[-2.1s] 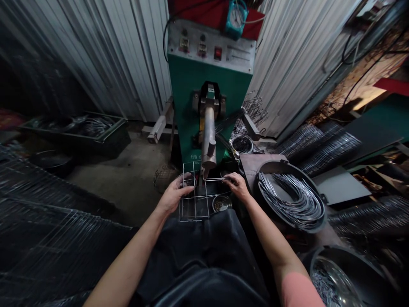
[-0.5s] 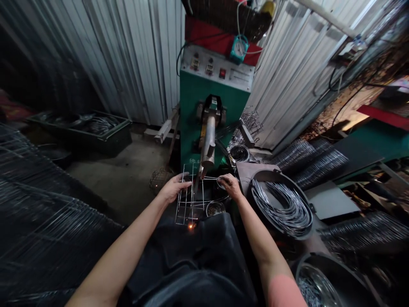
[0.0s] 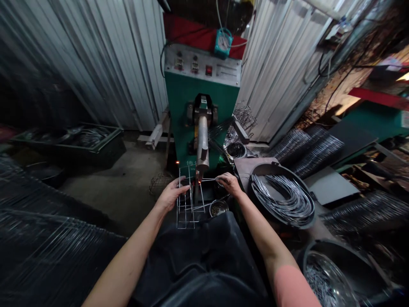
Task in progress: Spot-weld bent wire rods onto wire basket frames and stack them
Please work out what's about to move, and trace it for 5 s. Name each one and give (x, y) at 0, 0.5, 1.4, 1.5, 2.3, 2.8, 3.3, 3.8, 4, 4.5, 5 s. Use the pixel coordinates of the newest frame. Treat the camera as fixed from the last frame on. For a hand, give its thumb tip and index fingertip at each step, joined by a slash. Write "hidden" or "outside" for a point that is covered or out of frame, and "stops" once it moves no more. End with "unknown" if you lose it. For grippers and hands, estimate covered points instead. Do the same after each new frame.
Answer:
wire basket frame with arched rods: (191, 199) (194, 198) (192, 188) (192, 189) (192, 192) (183, 198) (170, 270) (194, 249) (186, 233) (184, 236) (179, 239)
left hand: (191, 186)/(187, 177) (192, 186)/(187, 183) (190, 181)/(184, 182) (190, 181)/(184, 181) (189, 179)/(184, 180) (179, 196)/(172, 196) (148, 245)/(153, 249) (155, 248)/(173, 259) (173, 249)/(171, 238) (179, 238)/(171, 235) (174, 246)/(165, 244)
right hand: (217, 179)/(215, 179) (226, 192)/(224, 191) (211, 180)/(210, 181) (211, 180)/(210, 180) (211, 178)/(211, 179) (206, 192)/(205, 192) (231, 253)/(227, 230) (234, 261)/(228, 263) (213, 244)/(208, 248) unknown

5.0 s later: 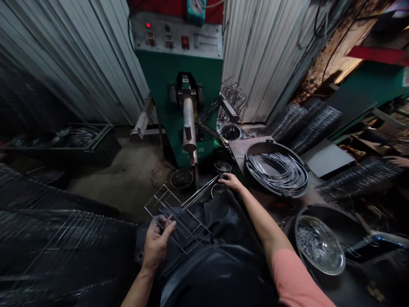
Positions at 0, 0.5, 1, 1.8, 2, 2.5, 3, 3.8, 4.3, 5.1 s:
wire basket frame with arched rods: (180, 217) (178, 220) (179, 203) (188, 188) (190, 184) (190, 177) (189, 177) (189, 181) (189, 175) (187, 173)
left hand: (174, 222)/(166, 222) (171, 226)/(163, 226) (173, 201)/(167, 200) (183, 183)/(176, 181) (184, 178)/(178, 176) (184, 172)/(178, 171) (184, 171)/(178, 170) (184, 170)/(179, 170) (184, 170)/(178, 170) (182, 170)/(175, 168)
right hand: (219, 180)/(221, 179) (221, 179)/(223, 176) (214, 171)/(213, 173) (204, 171)/(204, 172) (205, 167)/(205, 168) (203, 160)/(205, 163) (203, 159)/(205, 161) (206, 160)/(211, 163) (203, 165)/(209, 167) (203, 165)/(205, 164)

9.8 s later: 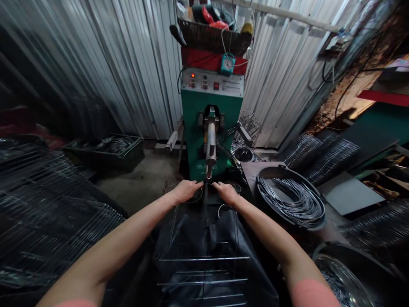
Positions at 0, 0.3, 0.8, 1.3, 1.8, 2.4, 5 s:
wire basket frame with arched rods: (204, 256) (206, 246) (207, 246) (207, 247) (206, 245) (206, 247) (182, 284)
left hand: (194, 188)/(202, 184) (195, 183)/(203, 179) (197, 181)/(202, 179) (196, 181)/(201, 180) (197, 181)/(201, 180) (199, 180)/(200, 181) (145, 281)/(149, 280)
right hand: (219, 189)/(213, 187) (218, 183)/(213, 181) (215, 182)/(212, 180) (215, 182)/(213, 180) (215, 181)/(213, 181) (214, 181)/(214, 182) (230, 202)/(225, 202)

